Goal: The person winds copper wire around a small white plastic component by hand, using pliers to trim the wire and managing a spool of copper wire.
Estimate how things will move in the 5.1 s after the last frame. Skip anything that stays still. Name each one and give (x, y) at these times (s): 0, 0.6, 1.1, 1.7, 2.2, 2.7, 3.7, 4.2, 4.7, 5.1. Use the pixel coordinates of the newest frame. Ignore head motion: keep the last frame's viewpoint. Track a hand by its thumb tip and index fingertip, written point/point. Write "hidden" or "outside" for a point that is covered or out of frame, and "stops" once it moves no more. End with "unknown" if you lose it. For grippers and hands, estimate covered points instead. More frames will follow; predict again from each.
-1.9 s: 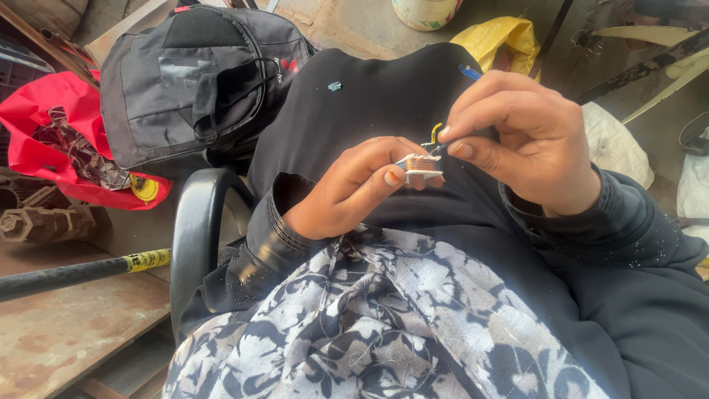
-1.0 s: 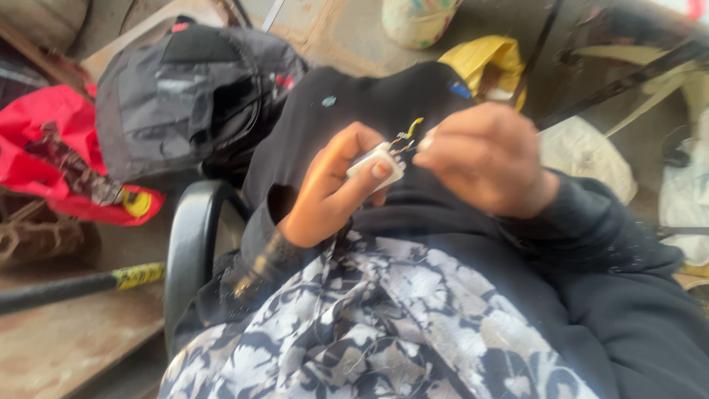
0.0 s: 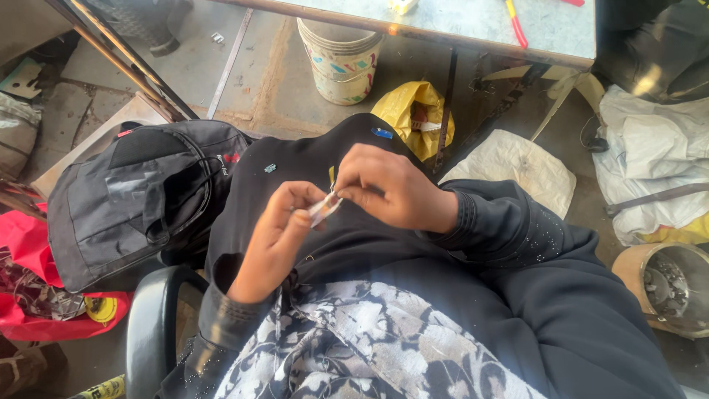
small white plastic bobbin: (323, 208) (330, 222) (328, 214) (320, 215) (307, 194) (290, 186) (272, 183) (274, 182) (282, 175) (294, 182)
red and yellow handled pliers: (514, 13) (514, 13) (514, 13) (514, 13) (514, 13) (551, 28) (334, 173) (320, 181) (291, 185) (284, 188)
left hand: (315, 213)/(318, 201) (331, 218)/(325, 200) (326, 211)/(329, 203) (315, 207)/(321, 207) (298, 193)/(310, 168) (285, 186)/(283, 169) (276, 186)/(266, 175) (280, 186)/(269, 176) (290, 179)/(281, 172) (306, 186)/(296, 174)
right hand: (344, 199)/(340, 192) (339, 209)/(336, 198) (407, 100)/(416, 78) (503, 43)/(539, 10) (512, 71)/(545, 22) (535, 70)/(572, 27) (371, 206)/(344, 145) (366, 207)/(334, 152) stops

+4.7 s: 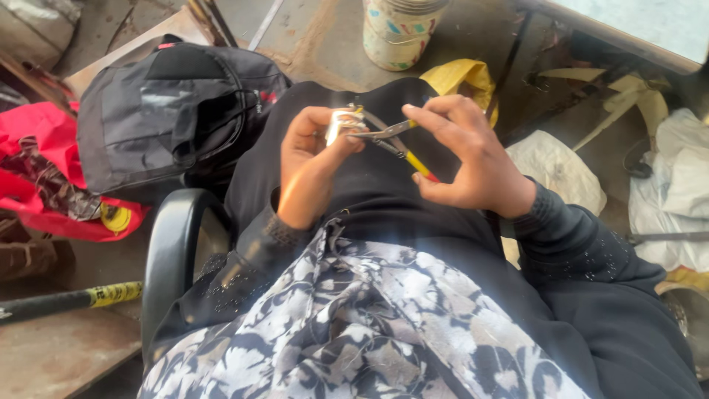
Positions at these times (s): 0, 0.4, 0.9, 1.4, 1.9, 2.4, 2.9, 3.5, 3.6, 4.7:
small white plastic bobbin: (345, 125) (353, 137) (354, 136) (354, 140) (359, 139) (356, 131) (365, 145) (376, 151) (381, 153) (382, 153)
red and yellow handled pliers: (395, 135) (385, 136) (390, 139) (403, 139) (420, 143) (546, 77) (584, 58) (640, 30) stops
left hand: (352, 132)/(344, 122) (365, 144)/(358, 129) (368, 147)/(360, 132) (367, 146)/(360, 136) (370, 148)/(368, 129) (360, 141)/(360, 120) (374, 156)/(373, 133) (377, 160)/(378, 144) (377, 163)/(382, 145) (375, 152)/(390, 138)
right hand: (421, 177)/(409, 110) (418, 177)/(407, 111) (417, 169)/(406, 120) (415, 172)/(405, 119) (411, 171)/(406, 129) (539, 79)/(574, 46) unknown

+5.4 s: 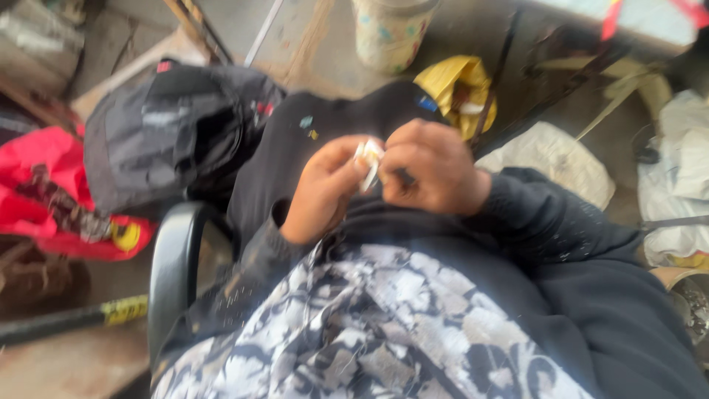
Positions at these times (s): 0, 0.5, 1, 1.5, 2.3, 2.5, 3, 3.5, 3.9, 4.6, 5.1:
small white plastic bobbin: (369, 162) (364, 161) (366, 159) (365, 171) (374, 172) (375, 168) (378, 178) (378, 180) (373, 180) stops
left hand: (359, 156)/(374, 145) (351, 147)/(377, 143) (354, 148)/(380, 140) (370, 179)/(365, 165) (369, 179)/(371, 158) (377, 180)/(371, 157) (382, 187)/(380, 165) (381, 186)/(378, 162) (374, 185)/(377, 165) stops
right hand: (384, 173)/(386, 164) (366, 190)/(367, 137) (368, 178)/(365, 136) (384, 173)/(383, 144) (387, 181)/(389, 157) (392, 165)/(397, 149) (392, 172)/(396, 155) (400, 177)/(404, 164) (391, 188)/(390, 176) (383, 200)/(389, 182) (382, 199)/(393, 175)

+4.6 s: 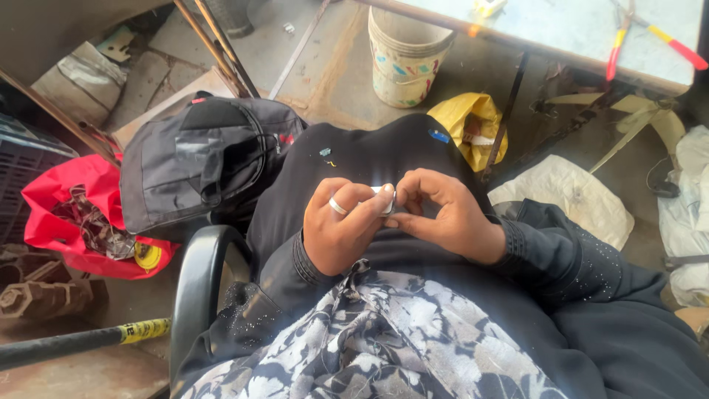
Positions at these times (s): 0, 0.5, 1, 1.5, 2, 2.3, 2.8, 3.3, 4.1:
small white plastic bobbin: (383, 199) (382, 201) (381, 197) (383, 196) (406, 172) (382, 147) (366, 151) (378, 159) (358, 191)
left hand: (385, 210)/(392, 187) (384, 206)/(392, 188) (380, 206)/(396, 193) (383, 206)/(391, 189) (392, 198)/(390, 181) (366, 177)/(358, 158) (354, 158)/(365, 143) (364, 163)/(375, 153) (366, 204)/(368, 184)
right hand: (393, 223)/(399, 206) (393, 222)/(403, 200) (393, 212)/(397, 204) (401, 198)/(392, 181) (426, 180)/(412, 176) (419, 137)/(426, 146) (402, 157)/(401, 147) (405, 163)/(407, 153) (385, 184)/(375, 170)

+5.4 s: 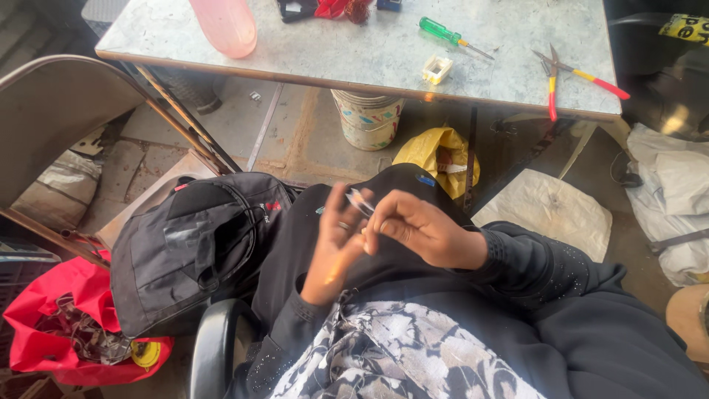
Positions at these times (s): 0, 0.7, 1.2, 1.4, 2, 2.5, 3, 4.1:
small white plastic bobbin: (361, 204) (367, 236) (340, 203) (312, 201) (325, 207) (333, 221) (377, 228) (361, 229)
thin copper wire strand: hidden (381, 202) (373, 219) (374, 200) (384, 194) (377, 197) (404, 178) (384, 221)
left hand: (373, 242)/(350, 187) (378, 247)/(381, 215) (355, 225)/(342, 186) (296, 213)/(297, 179) (299, 205)/(314, 179) (313, 208)/(331, 194) (375, 246)/(378, 202) (381, 246)/(372, 217)
right hand: (386, 223)/(381, 225) (399, 195)/(390, 185) (410, 208)/(405, 210) (435, 166)/(425, 166) (420, 168)/(419, 165) (398, 192)/(416, 190) (429, 151)/(422, 154) (413, 223)/(396, 188)

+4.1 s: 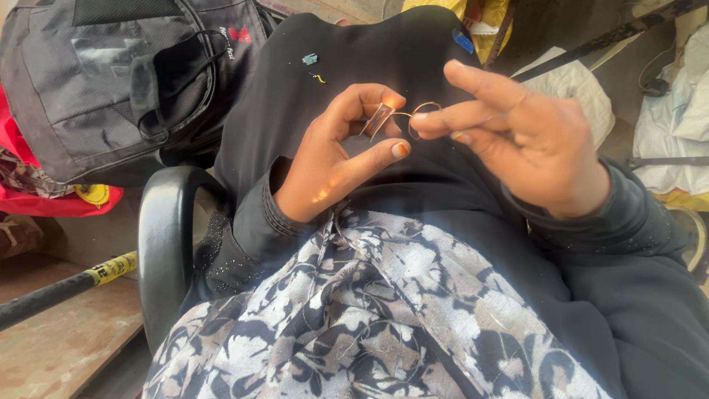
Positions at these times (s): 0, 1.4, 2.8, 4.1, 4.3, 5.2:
small white plastic bobbin: (379, 121) (386, 159) (343, 107) (371, 105) (390, 123) (440, 139)
thin copper wire strand: (424, 115) hidden (406, 115) (415, 106) hidden hidden
left hand: (406, 151)/(398, 103) (387, 180)/(395, 135) (316, 117)/(317, 60) (356, 120)/(359, 78) (377, 140)/(384, 100) (432, 154)/(441, 130)
right hand: (467, 124)/(461, 60) (418, 156)/(401, 127) (410, 131)/(395, 90) (433, 118)/(439, 116) (437, 131)/(435, 118) (468, 119)/(456, 120)

